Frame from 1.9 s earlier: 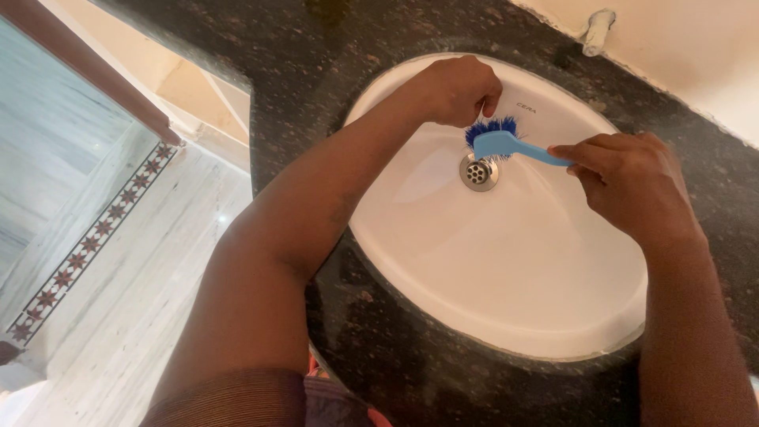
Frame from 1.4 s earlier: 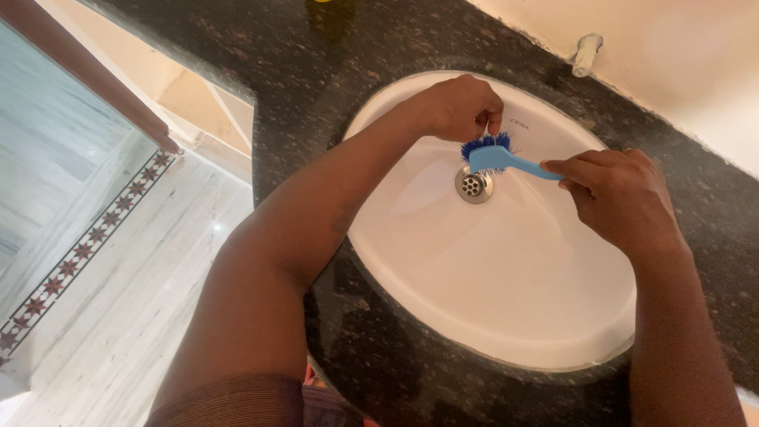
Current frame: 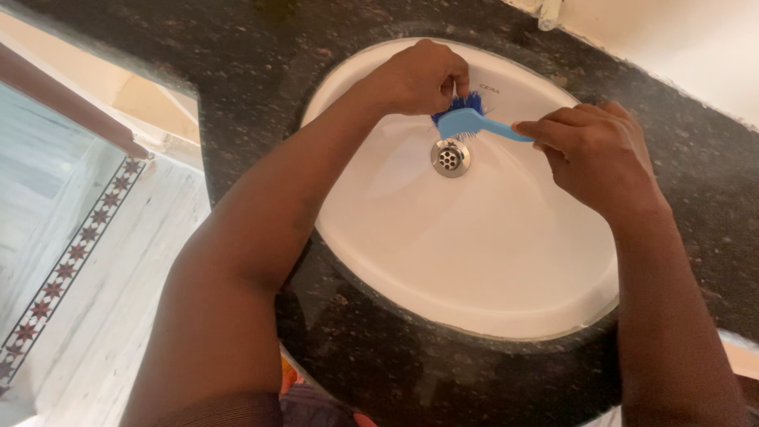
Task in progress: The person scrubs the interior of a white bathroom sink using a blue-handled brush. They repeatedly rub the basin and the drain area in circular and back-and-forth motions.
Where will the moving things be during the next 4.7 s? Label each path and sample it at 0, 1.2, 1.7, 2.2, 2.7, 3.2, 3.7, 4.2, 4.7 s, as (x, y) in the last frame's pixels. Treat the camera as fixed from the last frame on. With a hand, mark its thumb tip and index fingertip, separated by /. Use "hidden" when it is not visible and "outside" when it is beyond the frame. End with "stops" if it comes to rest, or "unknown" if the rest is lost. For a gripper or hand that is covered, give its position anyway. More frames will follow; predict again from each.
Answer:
left hand: (439, 100)/(457, 94) (438, 95)/(461, 87) (429, 85)/(455, 79) (431, 92)/(453, 82) (431, 91)/(453, 83) (438, 96)/(459, 85) (451, 100)/(470, 86) (451, 100)/(472, 90) (452, 106)/(477, 80)

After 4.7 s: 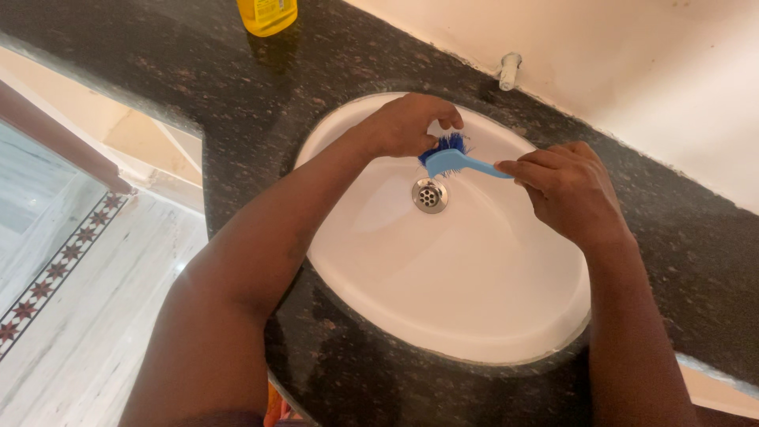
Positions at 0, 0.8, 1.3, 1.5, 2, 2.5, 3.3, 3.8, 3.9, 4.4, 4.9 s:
blue scrub brush: (473, 164) (468, 176) (494, 184) (488, 171) (489, 172) (484, 183) (462, 192) (491, 194) (490, 194) (491, 195) (485, 184)
left hand: (438, 147)/(459, 126) (443, 141)/(467, 132) (442, 196)/(475, 141) (453, 196)/(479, 154) (444, 166)/(469, 144) (423, 147)/(426, 144) (399, 179)/(395, 164) (398, 179)/(397, 165) (398, 177)/(396, 162) (388, 164)/(387, 160) (384, 159)/(386, 160)
right hand: (519, 176)/(502, 169) (499, 215)/(493, 194) (527, 192)/(520, 180) (527, 180)/(522, 167) (519, 183)/(516, 167) (498, 199)/(484, 189) (486, 209)/(470, 196) (520, 211)/(508, 184) (522, 211)/(507, 186) (525, 210)/(509, 186) (518, 197)/(498, 180)

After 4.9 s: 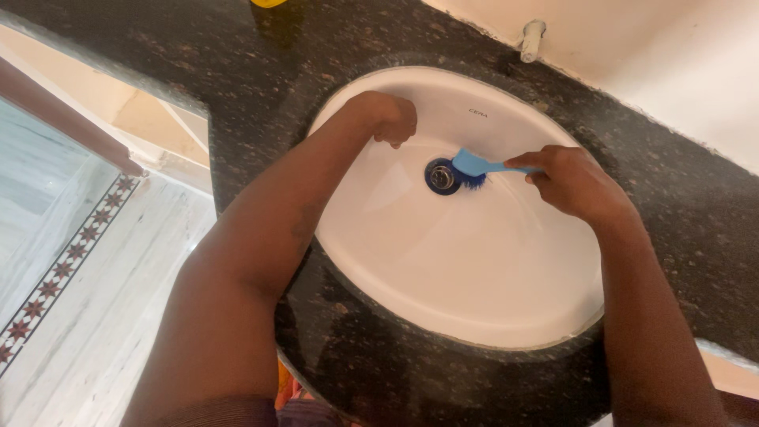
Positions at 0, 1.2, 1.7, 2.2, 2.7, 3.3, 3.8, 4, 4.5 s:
blue scrub brush: (495, 167) (498, 155) (510, 158) (508, 139) (517, 132) (519, 136) (518, 135) (523, 128) (520, 122)
left hand: (389, 140)/(391, 142) (438, 130)/(452, 127) (441, 150)/(489, 144) (457, 111)/(480, 122) (483, 136)/(485, 114) (470, 148)/(472, 132) (470, 142)/(471, 127) (488, 138)/(482, 117) (492, 150)/(503, 95)
right hand: (529, 181)/(509, 163) (538, 172)/(530, 145) (555, 168)/(550, 148) (560, 158)/(558, 136) (571, 153)/(567, 129) (579, 153)/(572, 134) (573, 157)/(567, 136) (574, 150)/(570, 129) (572, 143)/(567, 125)

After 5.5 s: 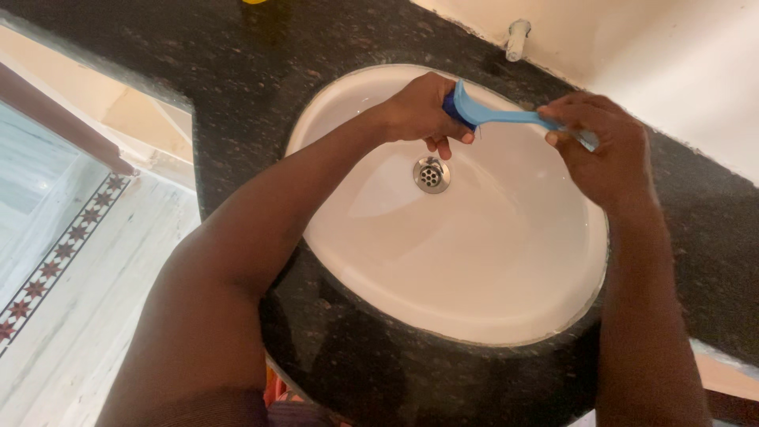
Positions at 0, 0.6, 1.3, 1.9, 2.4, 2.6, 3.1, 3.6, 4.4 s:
blue scrub brush: (505, 116) (536, 103) (536, 131) (527, 110) (532, 104) (532, 106) (530, 103) (533, 84) (505, 124)
left hand: (468, 138)/(467, 127) (493, 135)/(487, 116) (490, 154)/(486, 129) (481, 138)/(476, 117) (485, 135)/(481, 112) (484, 133)/(480, 110) (479, 132)/(478, 110) (479, 120)/(480, 101) (466, 139)/(461, 123)
right hand: (554, 131)/(549, 112) (519, 126)/(513, 106) (496, 146)/(491, 147) (513, 155)/(508, 132) (499, 167)/(495, 129) (485, 182)/(477, 133) (502, 174)/(502, 115) (477, 222)/(457, 173) (530, 144)/(529, 121)

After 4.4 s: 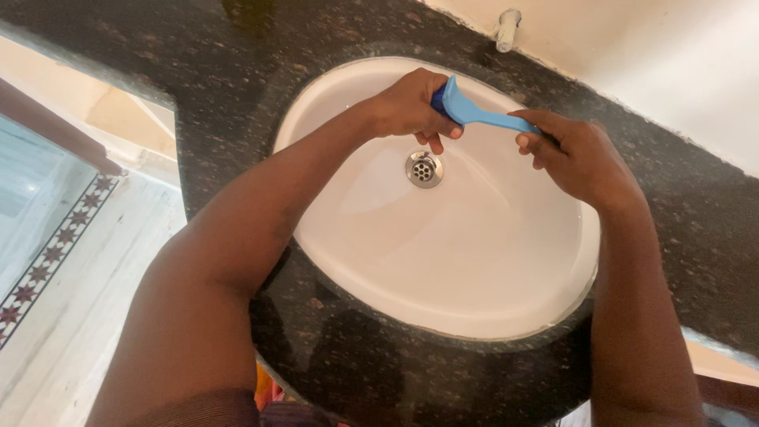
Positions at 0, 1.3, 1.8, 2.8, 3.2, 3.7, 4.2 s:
blue scrub brush: (498, 120) (502, 113) (507, 108) (490, 150) (475, 158) (463, 156) (463, 174)
left hand: (459, 135)/(454, 119) (466, 136)/(464, 122) (473, 128)/(470, 105) (405, 166)/(398, 126) (389, 159)/(380, 132) (384, 148)/(375, 135) (406, 127)/(402, 129)
right hand: (523, 139)/(521, 116) (541, 124)/(531, 103) (546, 123)/(534, 99) (525, 163)/(507, 145) (508, 172)/(499, 142) (502, 172)/(486, 154) (495, 185)/(477, 171)

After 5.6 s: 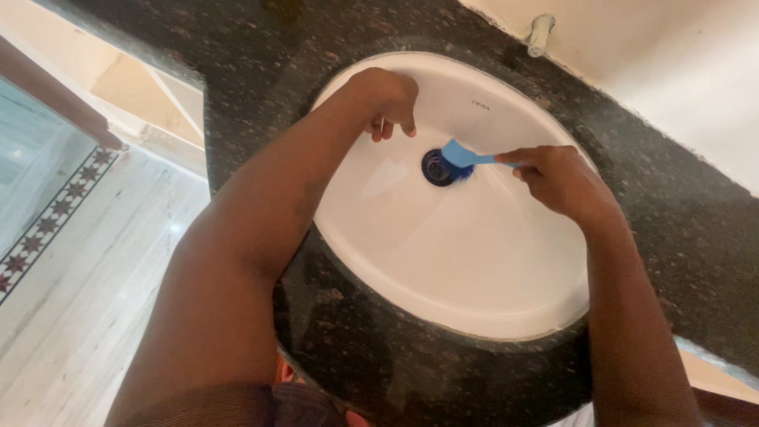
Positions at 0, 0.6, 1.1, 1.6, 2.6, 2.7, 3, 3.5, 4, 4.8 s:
blue scrub brush: (484, 159) (475, 135) (424, 148) (457, 207) (470, 161) (479, 165) (498, 141) (538, 171) (485, 185) (497, 191)
left hand: (409, 133)/(390, 127) (449, 79)/(447, 77) (442, 69)/(440, 68) (443, 66)/(438, 66) (443, 94)/(441, 91) (424, 119)/(420, 117) (406, 135)/(395, 119) (405, 136)/(393, 117) (402, 135)/(396, 115) (406, 138)/(392, 119)
right hand: (519, 178)/(501, 161) (507, 164)/(492, 145) (458, 172)/(437, 152) (500, 208)/(480, 194) (498, 174)/(487, 159) (511, 174)/(503, 158) (533, 160)/(521, 138) (572, 185)/(556, 172) (515, 192)/(498, 177) (531, 202)/(512, 189)

